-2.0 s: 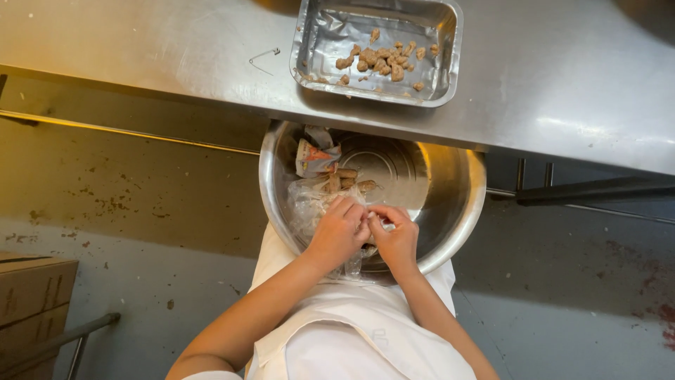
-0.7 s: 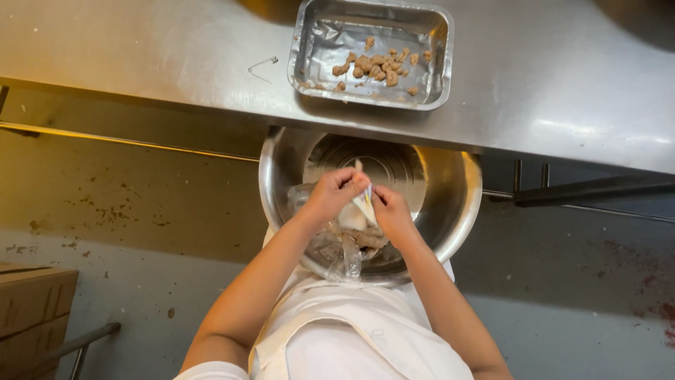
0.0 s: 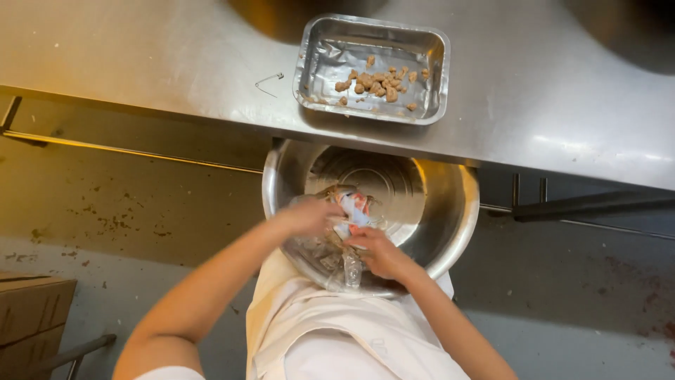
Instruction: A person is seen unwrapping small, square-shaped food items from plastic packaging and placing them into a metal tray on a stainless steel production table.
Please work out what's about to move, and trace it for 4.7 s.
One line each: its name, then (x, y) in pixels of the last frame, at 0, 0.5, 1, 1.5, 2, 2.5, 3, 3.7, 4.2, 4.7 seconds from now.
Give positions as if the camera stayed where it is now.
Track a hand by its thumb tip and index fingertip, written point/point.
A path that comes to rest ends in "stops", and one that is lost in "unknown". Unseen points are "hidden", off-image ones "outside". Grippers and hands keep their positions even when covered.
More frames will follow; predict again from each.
white cloth with orange print: (353, 211) (362, 222) (362, 222) (362, 222) (362, 222) (362, 222) (362, 222) (362, 222) (371, 218) (375, 216)
plastic-wrapped brown food roll: hidden (361, 215) (369, 232) (389, 224) (433, 229) (356, 198) (368, 214) (369, 240) (379, 228) (390, 227)
left hand: (331, 227)/(345, 215) (370, 198)/(371, 206) (322, 159)/(322, 149) (384, 221)/(381, 217) (327, 117)/(355, 78) (363, 211)/(371, 224) (372, 206)/(375, 204) (366, 240)/(367, 234) (380, 219)/(381, 218) (367, 210)/(364, 201)
right hand: (360, 258)/(347, 242) (361, 198)/(354, 199) (370, 216)/(363, 227) (393, 225)/(390, 232) (437, 223)/(427, 227) (379, 192)/(375, 193) (370, 221)/(370, 215) (373, 238)/(378, 233) (383, 223)/(375, 226) (393, 215)/(384, 219)

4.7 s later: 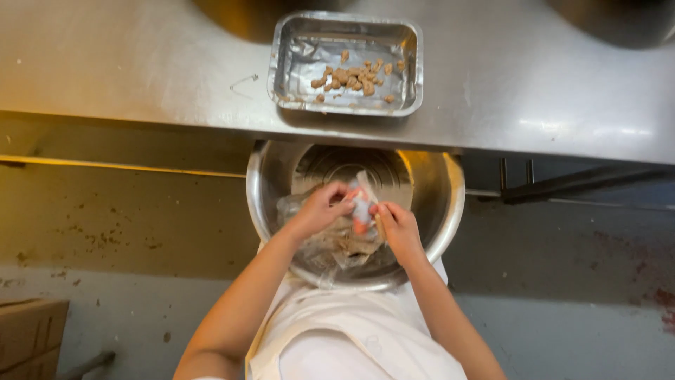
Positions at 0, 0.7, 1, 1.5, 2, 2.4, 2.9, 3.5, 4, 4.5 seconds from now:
white cloth with orange print: (361, 209) (302, 167) stops
plastic-wrapped brown food roll: (379, 220) (355, 198) (295, 49) hidden hidden hidden hidden hidden hidden hidden
plastic-wrapped brown food roll: hidden hidden hidden (357, 226) (364, 217) (370, 207) (358, 211) (438, 231) (361, 204) (329, 217)
left hand: (354, 204)/(352, 196) (368, 213)/(351, 172) (287, 89)/(293, 52) (349, 176)/(358, 180) (331, 178)/(325, 153) (364, 194)/(372, 202) (313, 172)/(319, 146) (329, 121)/(333, 111) (358, 201)/(368, 212) (293, 142)/(293, 140)
right hand: (381, 208)/(372, 212) (367, 194)/(359, 184) (345, 250)/(345, 250) (358, 201)/(349, 206) (364, 210)/(356, 223) (368, 208)/(347, 207) (366, 208)/(359, 223) (449, 214)/(436, 228) (360, 203)/(368, 214) (333, 211)/(333, 209)

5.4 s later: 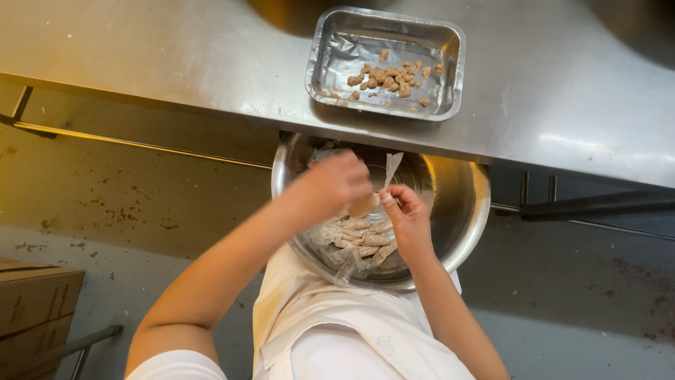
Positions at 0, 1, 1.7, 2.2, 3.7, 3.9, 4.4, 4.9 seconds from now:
white cloth with orange print: (325, 156) (325, 156) (325, 156) (394, 196) (388, 175) stops
plastic-wrapped brown food roll: (364, 204) (376, 230) (383, 231) (405, 204) hidden hidden hidden hidden
left hand: (366, 186)/(358, 195) (374, 226)/(371, 224) (378, 187)/(376, 186) (412, 201)/(411, 201) (386, 181)/(387, 189) (387, 181)/(392, 195) (344, 153)/(349, 140) (383, 216)/(384, 211)
right hand: (382, 194)/(380, 194) (380, 228)/(385, 219) (385, 212)/(378, 215) (405, 210)/(397, 215) (391, 206)/(381, 203) (384, 212)/(374, 197) (389, 217)/(380, 221) (396, 218)/(396, 225)

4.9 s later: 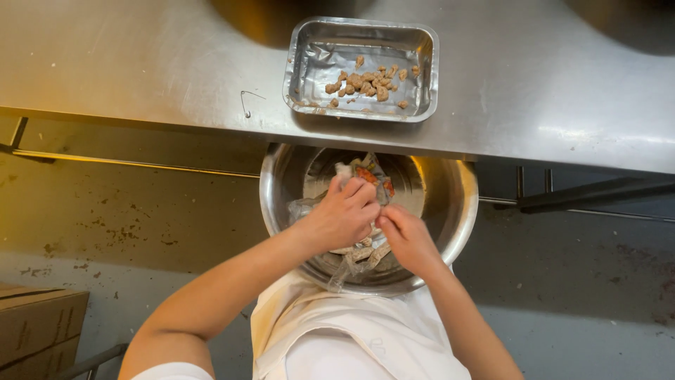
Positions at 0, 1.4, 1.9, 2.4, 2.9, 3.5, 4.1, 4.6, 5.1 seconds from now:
white cloth with orange print: (367, 175) (367, 175) (367, 175) (367, 175) (373, 182) (369, 198) (338, 192) stops
plastic-wrapped brown food roll: (377, 218) (359, 208) (366, 233) (370, 228) (391, 237) (354, 174) hidden hidden hidden
plastic-wrapped brown food roll: hidden hidden hidden hidden hidden hidden hidden (357, 239) (372, 246)
left hand: (367, 218)/(368, 213) (352, 201)/(357, 187) (364, 229)/(360, 228) (366, 226)/(365, 227) (374, 198)/(371, 192) (356, 167)/(365, 183) (306, 87)/(290, 36) (356, 182)/(365, 190) (366, 225)/(382, 213)
right hand: (381, 219)/(382, 227) (370, 206)/(368, 202) (370, 229)/(373, 222) (373, 230)/(369, 226) (402, 215)/(395, 218) (370, 218)/(363, 222) (361, 248)/(364, 247) (364, 213)/(357, 217) (370, 224)/(359, 225)

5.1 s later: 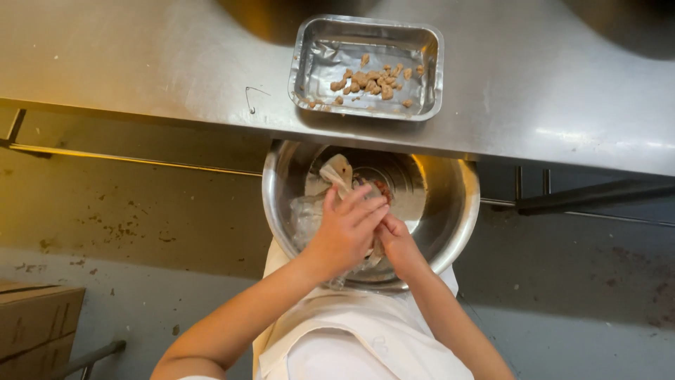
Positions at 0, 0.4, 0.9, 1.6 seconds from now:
plastic-wrapped brown food roll: (377, 243) (392, 226) (434, 229) (367, 211)
left hand: (372, 221)/(388, 209) (389, 227)/(383, 222) (345, 114)/(365, 76) (368, 191)/(373, 202)
right hand: (374, 221)/(363, 222) (396, 226)/(393, 235) (438, 218)/(426, 227) (385, 203)/(381, 202)

